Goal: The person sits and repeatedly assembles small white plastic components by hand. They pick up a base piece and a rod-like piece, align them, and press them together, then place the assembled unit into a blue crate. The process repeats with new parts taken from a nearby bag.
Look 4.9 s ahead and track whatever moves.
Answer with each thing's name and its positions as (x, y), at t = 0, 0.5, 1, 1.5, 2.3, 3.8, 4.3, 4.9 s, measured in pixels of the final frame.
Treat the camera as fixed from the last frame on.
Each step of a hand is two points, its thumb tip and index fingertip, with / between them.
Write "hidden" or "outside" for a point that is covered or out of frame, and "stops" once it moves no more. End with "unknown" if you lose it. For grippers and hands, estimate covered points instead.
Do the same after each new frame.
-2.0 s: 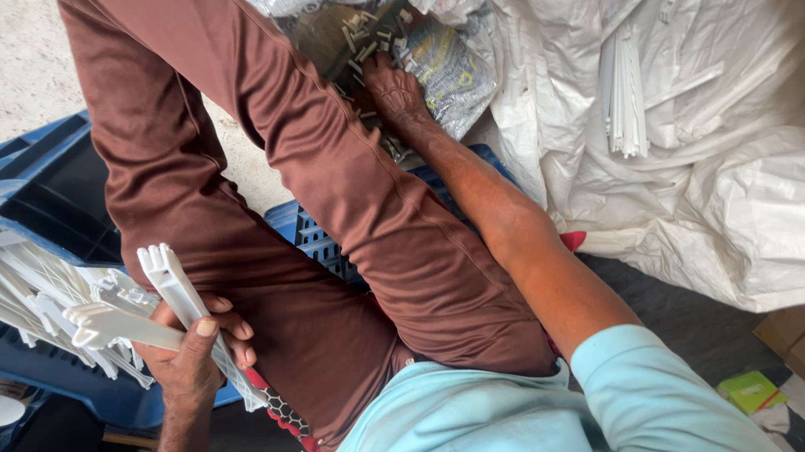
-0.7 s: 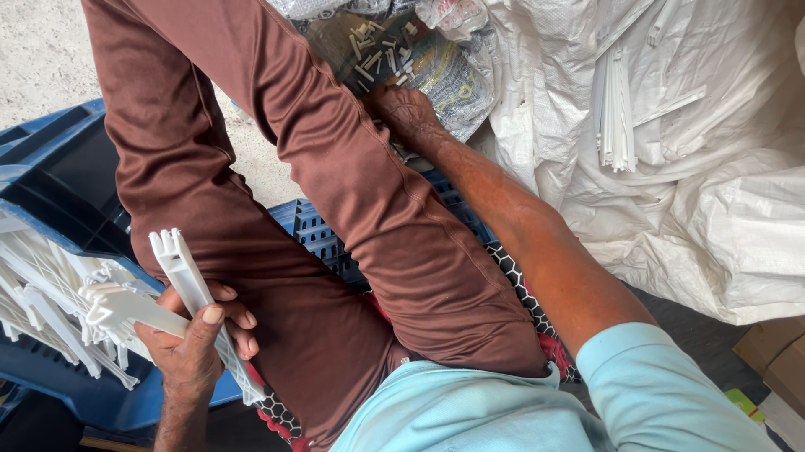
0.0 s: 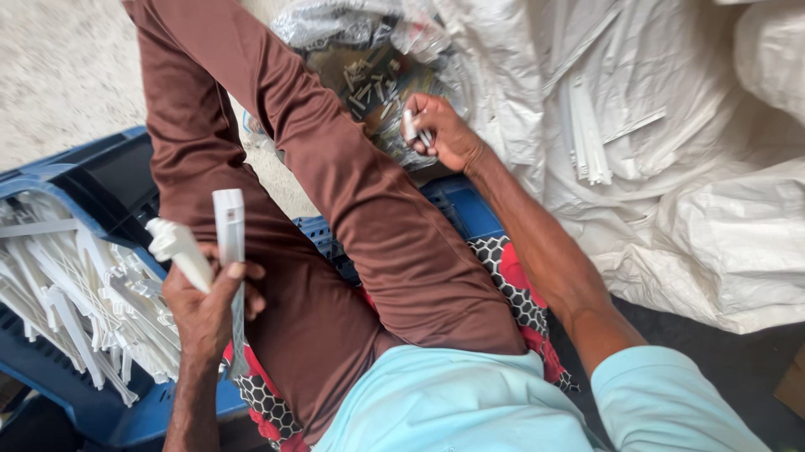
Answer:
white slotted plastic bar: (234, 276) (305, 308) (295, 344) (312, 395) (333, 415) (317, 371) (342, 341) (345, 329)
off-white slotted plastic bar: (191, 264) (278, 335) (270, 387) (287, 418) (294, 427) (293, 370) (310, 343) (315, 333)
small white plastic pins: (414, 128) (461, 166) (459, 197) (451, 321) hidden (450, 358) (450, 309) (433, 308)
left hand: (239, 264)/(231, 258) (300, 332)/(295, 316) (296, 368)/(282, 348) (318, 406)/(305, 395) (332, 418)/(334, 410) (341, 365)/(341, 350) (375, 343)/(347, 327) (380, 335)/(348, 315)
right hand: (409, 126)/(411, 121) (456, 135)/(449, 150) (463, 192)/(455, 171) (447, 309)/(444, 294) (367, 386)/(359, 365) (460, 365)/(455, 338) (461, 315)/(464, 298) (443, 309)/(447, 295)

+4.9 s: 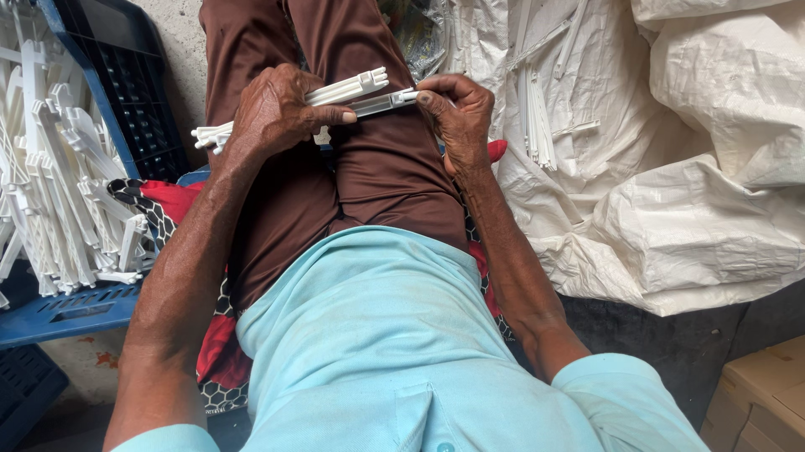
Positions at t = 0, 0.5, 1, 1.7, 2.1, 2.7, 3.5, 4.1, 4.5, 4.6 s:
right hand: (419, 94)/(425, 83) (420, 83)/(429, 101) (423, 87)/(427, 103) (422, 86)/(427, 103) (426, 85)/(425, 101) (424, 86)/(425, 100) (414, 88)/(421, 112) (414, 88)/(424, 115) (413, 96)/(420, 109) (410, 90)/(419, 110)

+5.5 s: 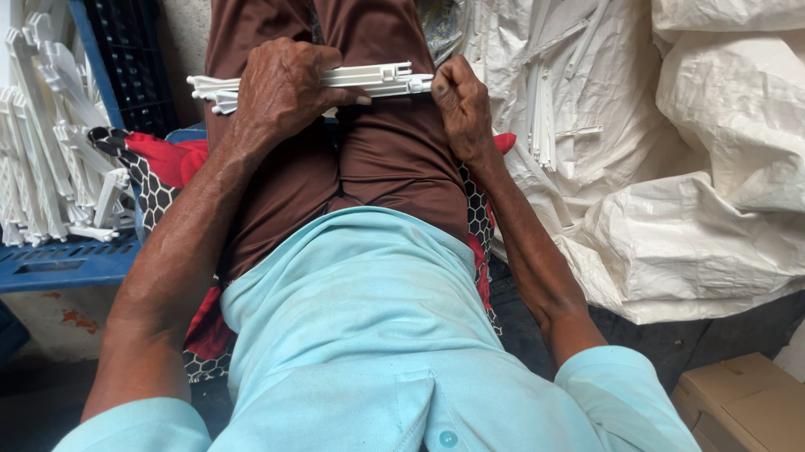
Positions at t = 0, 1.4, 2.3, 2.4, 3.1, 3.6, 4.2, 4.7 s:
white slotted plastic bar: (323, 93) (309, 95) stops
off-white slotted plastic bar: (299, 80) (286, 82) (272, 88) stops
left hand: (362, 101)/(324, 86) (355, 103)/(323, 74) (339, 103)/(306, 95) stops
right hand: (440, 82)/(442, 97) (426, 74)/(437, 99) (435, 68)/(440, 95) (431, 79)/(436, 91) (425, 77)/(437, 92) stops

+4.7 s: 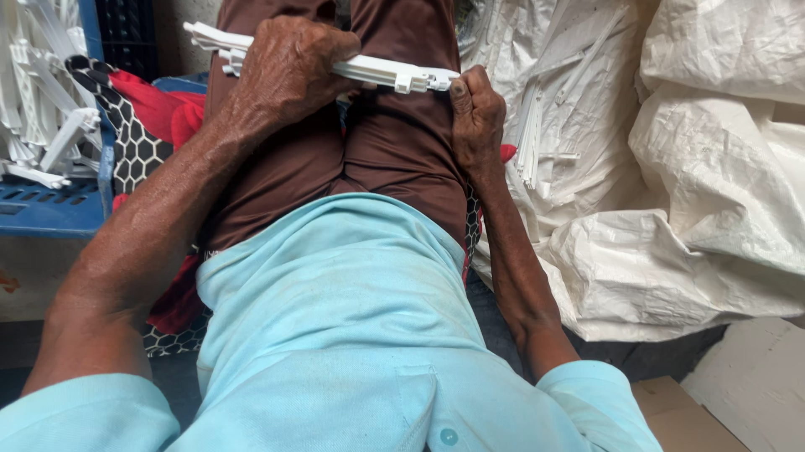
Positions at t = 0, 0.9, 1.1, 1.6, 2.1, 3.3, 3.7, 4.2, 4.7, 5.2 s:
white slotted plastic bar: (340, 73) (325, 86) (271, 46) hidden hidden hidden hidden hidden hidden hidden
off-white slotted plastic bar: (304, 55) (292, 74) (226, 52) outside (100, 21) (357, 53) (356, 51) stops
small white plastic pins: (445, 84) (478, 113) (484, 118) (476, 128) (495, 123) (477, 75) (463, 79) stops
left hand: (364, 84)/(331, 71) (344, 80)/(347, 72) (277, 46)/(251, 44) outside (126, 12)/(103, 6) (396, 71)/(366, 61) (397, 76)/(369, 61) (398, 77)/(365, 60) (396, 75)/(363, 56) (391, 74)/(362, 57)
right hand: (457, 78)/(460, 100) (475, 97)/(477, 88) (487, 125)/(494, 115) (491, 112)/(484, 106) (511, 110)/(503, 107) (486, 84)/(487, 74) (465, 81)/(473, 76) (466, 77)/(467, 88) (472, 78)/(466, 93) (476, 77)/(464, 91)

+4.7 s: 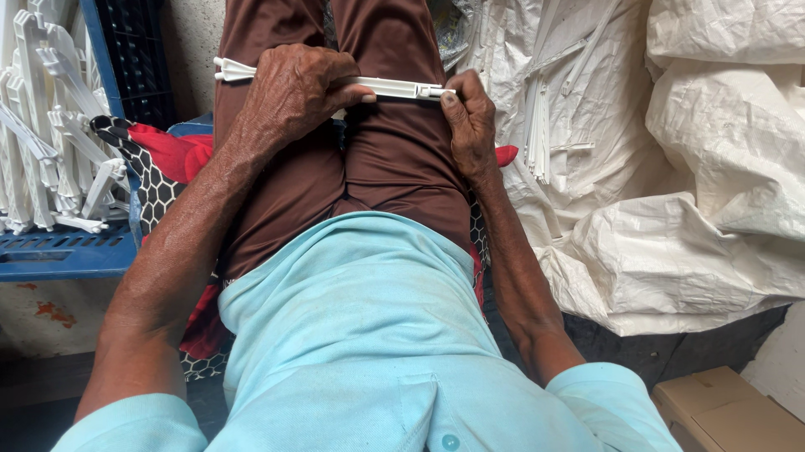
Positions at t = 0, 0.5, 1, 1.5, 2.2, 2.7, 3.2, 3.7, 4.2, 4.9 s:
small white plastic pins: (441, 93) (437, 93) (436, 95) (434, 98) (432, 101) (441, 97) (440, 112) (443, 105) stops
right hand: (451, 92)/(448, 106) (454, 90)/(447, 103) (451, 89)/(446, 105) (444, 95)/(441, 117) (440, 94)/(448, 122) (442, 96)/(440, 103) (437, 107)/(448, 114) (443, 104)/(447, 107) (458, 99)/(459, 130) (455, 97)/(455, 114)

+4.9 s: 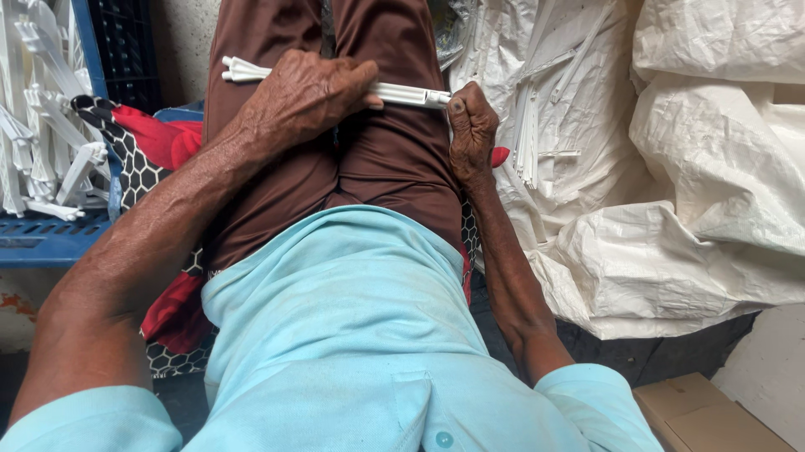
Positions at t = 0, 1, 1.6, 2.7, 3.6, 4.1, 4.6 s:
left hand: (380, 103)/(350, 89) (384, 104)/(354, 88) (386, 89)/(357, 80) (385, 84)/(357, 87) (377, 90)/(345, 88) stops

